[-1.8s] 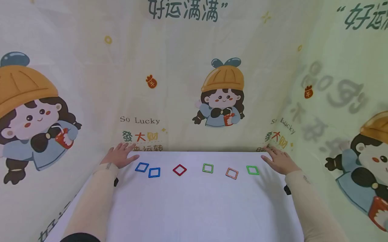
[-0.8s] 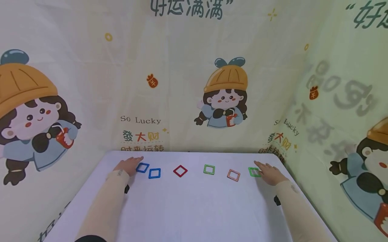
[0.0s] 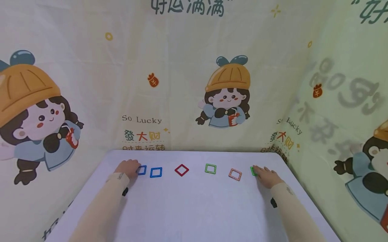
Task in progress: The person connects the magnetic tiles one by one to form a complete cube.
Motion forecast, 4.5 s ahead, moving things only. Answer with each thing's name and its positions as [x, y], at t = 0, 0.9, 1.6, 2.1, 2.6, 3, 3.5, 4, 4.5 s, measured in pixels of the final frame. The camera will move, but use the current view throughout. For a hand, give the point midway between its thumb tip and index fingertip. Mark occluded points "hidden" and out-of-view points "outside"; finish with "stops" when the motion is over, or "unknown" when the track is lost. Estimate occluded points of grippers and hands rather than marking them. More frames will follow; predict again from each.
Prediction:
blue square magnetic tile: [141, 170] [139, 184] [154, 198] [177, 198] [197, 196] stops
left hand: [135, 173] [132, 189] [150, 202] [174, 200] [195, 200] stops

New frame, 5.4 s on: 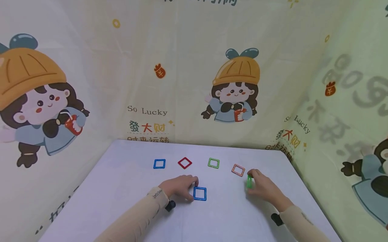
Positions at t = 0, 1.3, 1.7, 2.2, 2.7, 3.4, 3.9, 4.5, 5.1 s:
green square magnetic tile: [250, 182] [226, 187] [220, 188] [212, 191] [209, 190] [207, 188] [208, 190] stops
left hand: [196, 197] [197, 197] [197, 196] [197, 196] [197, 196] [197, 195] [171, 165] [156, 171] [160, 164]
right hand: [250, 184] [227, 189] [219, 190] [212, 192] [208, 191] [206, 191] [206, 194] stops

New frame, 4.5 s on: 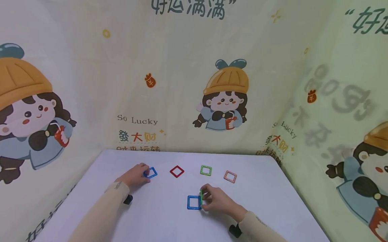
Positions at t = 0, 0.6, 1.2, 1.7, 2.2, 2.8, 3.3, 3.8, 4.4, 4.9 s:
blue square magnetic tile: [150, 173] [155, 169] [191, 186] [196, 194] stops
red square magnetic tile: [177, 171] [177, 171] [177, 171] [177, 171] [177, 171] [177, 171] [177, 171] [177, 173] [175, 178] [174, 180]
left hand: [147, 180] [152, 172] [189, 189] [195, 195] [195, 199] [195, 200] [182, 186] [173, 181] [174, 186] [176, 184]

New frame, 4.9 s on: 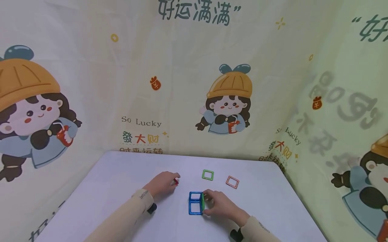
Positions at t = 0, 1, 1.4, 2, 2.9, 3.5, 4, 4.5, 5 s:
red square magnetic tile: [175, 182] [174, 180] [173, 183] [173, 187] [175, 191] [177, 194] [179, 196] [182, 196] [183, 199]
left hand: [177, 186] [177, 183] [177, 184] [178, 188] [180, 192] [182, 194] [185, 195] [187, 195] [188, 197]

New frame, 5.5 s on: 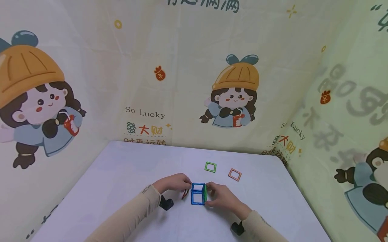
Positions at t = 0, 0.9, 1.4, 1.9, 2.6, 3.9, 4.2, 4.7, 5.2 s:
green square magnetic tile: [206, 193] [205, 193] [205, 192] [204, 191] [199, 192] stops
blue square magnetic tile: [198, 187] [198, 187] [198, 187] [197, 187] [191, 194] stops
red square magnetic tile: [186, 191] [190, 194] [191, 193] [191, 194] [193, 203] stops
orange square magnetic tile: [235, 175] [235, 175] [235, 175] [235, 175] hidden [236, 179] [235, 179] [235, 179] [234, 183]
left hand: [191, 190] [194, 190] [195, 187] [194, 187] [189, 198] [188, 201] [190, 197] [191, 200] [192, 201]
right hand: [204, 198] [203, 198] [203, 197] [211, 190] [228, 179] [237, 182] [236, 181] [235, 182] [234, 185]

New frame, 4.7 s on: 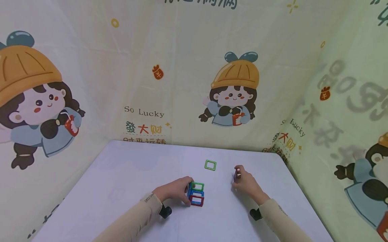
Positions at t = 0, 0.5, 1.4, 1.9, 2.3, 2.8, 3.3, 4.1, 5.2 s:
orange square magnetic tile: [236, 176] [235, 180] [225, 188] [218, 193] [212, 194] [209, 192] stops
right hand: [235, 179] [234, 182] [224, 189] [216, 194] [211, 195] [207, 196] [204, 195] [204, 195] [213, 165]

